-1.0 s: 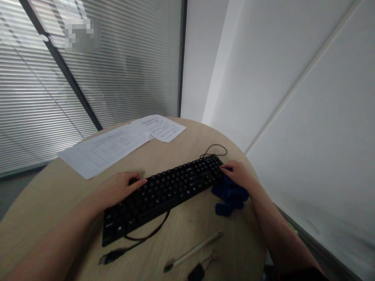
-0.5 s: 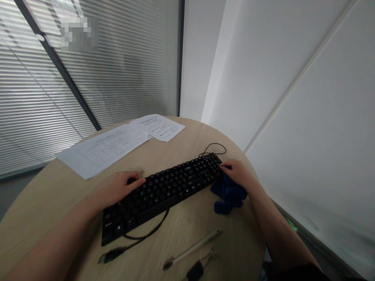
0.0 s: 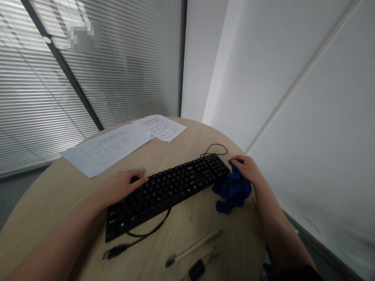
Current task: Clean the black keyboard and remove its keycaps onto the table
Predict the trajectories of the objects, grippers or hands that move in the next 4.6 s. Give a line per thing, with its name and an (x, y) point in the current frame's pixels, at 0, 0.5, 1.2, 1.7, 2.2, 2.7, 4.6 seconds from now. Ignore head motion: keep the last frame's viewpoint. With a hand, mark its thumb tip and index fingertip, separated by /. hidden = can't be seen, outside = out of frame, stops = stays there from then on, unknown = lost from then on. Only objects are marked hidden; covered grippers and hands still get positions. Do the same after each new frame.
right hand: (231, 161)/(228, 163) (226, 166)/(225, 165) (229, 167)/(223, 160) (227, 170)/(221, 160) (228, 170)/(222, 160) (225, 167)/(221, 164) unknown

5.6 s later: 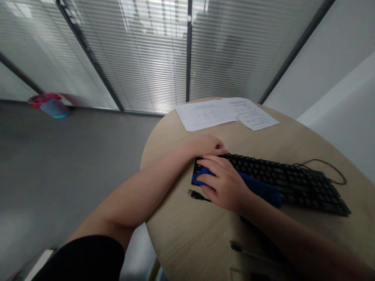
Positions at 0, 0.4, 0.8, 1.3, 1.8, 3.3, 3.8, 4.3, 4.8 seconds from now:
blue cleaning cloth: (255, 191) (257, 192) (258, 191) (258, 191) (259, 191) (255, 217) (257, 221) (258, 223) (259, 218)
right hand: (203, 184)/(196, 181) (204, 184)/(194, 180) (202, 182)/(197, 182) (202, 182)/(195, 181) (203, 183)/(197, 184) (215, 184)/(210, 186) (213, 186)/(210, 188) (212, 185)/(208, 187) (221, 178)/(215, 181)

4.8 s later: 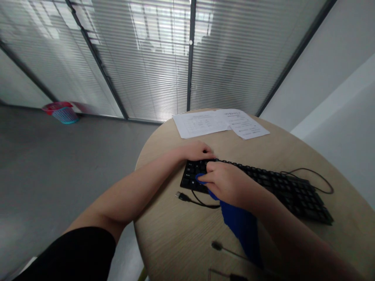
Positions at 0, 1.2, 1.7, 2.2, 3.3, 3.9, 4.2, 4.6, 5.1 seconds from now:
blue cleaning cloth: (239, 220) (240, 227) (240, 228) (240, 228) (240, 227) (246, 217) (246, 220) (242, 227) (256, 228)
left hand: (215, 157)/(205, 161) (215, 157)/(205, 161) (215, 156)/(205, 160) (215, 157)/(205, 160) (215, 157)/(205, 160) (215, 157)/(207, 161) (220, 159)/(211, 162) stops
right hand: (206, 182)/(202, 184) (207, 189)/(205, 193) (208, 190)/(204, 193) (207, 190)/(203, 192) (207, 191)/(202, 192) (230, 193)/(223, 194) (223, 193)/(220, 196) (215, 192)/(211, 193) (249, 205)/(236, 198)

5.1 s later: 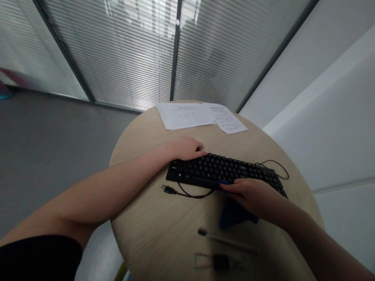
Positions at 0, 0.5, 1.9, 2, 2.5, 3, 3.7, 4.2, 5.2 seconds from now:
blue cleaning cloth: (236, 213) (229, 216) (235, 208) (235, 208) (235, 206) (236, 208) (236, 207) (245, 203) (277, 204)
right hand: (231, 193)/(219, 189) (223, 191)/(213, 184) (240, 194)/(232, 185) (238, 193)/(230, 184) (239, 193)/(230, 185) (239, 193)/(230, 186) (239, 193)/(230, 185) (253, 192)/(248, 186) (331, 195)/(341, 202)

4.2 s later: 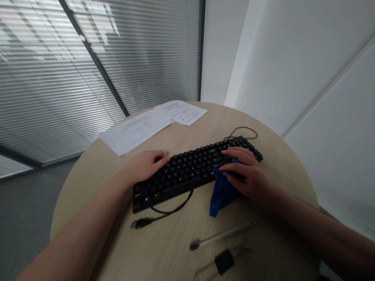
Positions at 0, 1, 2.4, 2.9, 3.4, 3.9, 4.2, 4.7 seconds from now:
blue cleaning cloth: (224, 190) (252, 172) (229, 191) (227, 192) stops
right hand: (227, 174)/(220, 171) (285, 139)/(294, 141) (220, 175)/(217, 174) (221, 177)/(215, 175) (222, 176)/(213, 173) stops

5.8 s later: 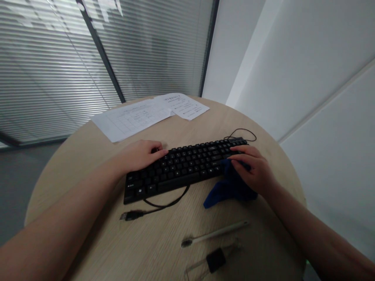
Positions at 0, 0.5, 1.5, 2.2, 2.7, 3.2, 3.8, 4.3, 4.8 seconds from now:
blue cleaning cloth: (233, 185) (228, 188) (229, 189) (227, 190) (224, 190) (225, 190) (229, 188) (229, 189) (232, 189)
right hand: (233, 162)/(227, 161) (227, 170)/(219, 169) (226, 168)/(223, 165) (224, 172)/(219, 171) (222, 172)/(218, 170) (223, 171)/(216, 171) (227, 169)/(225, 167) (225, 169)/(223, 168) (233, 164)/(231, 166)

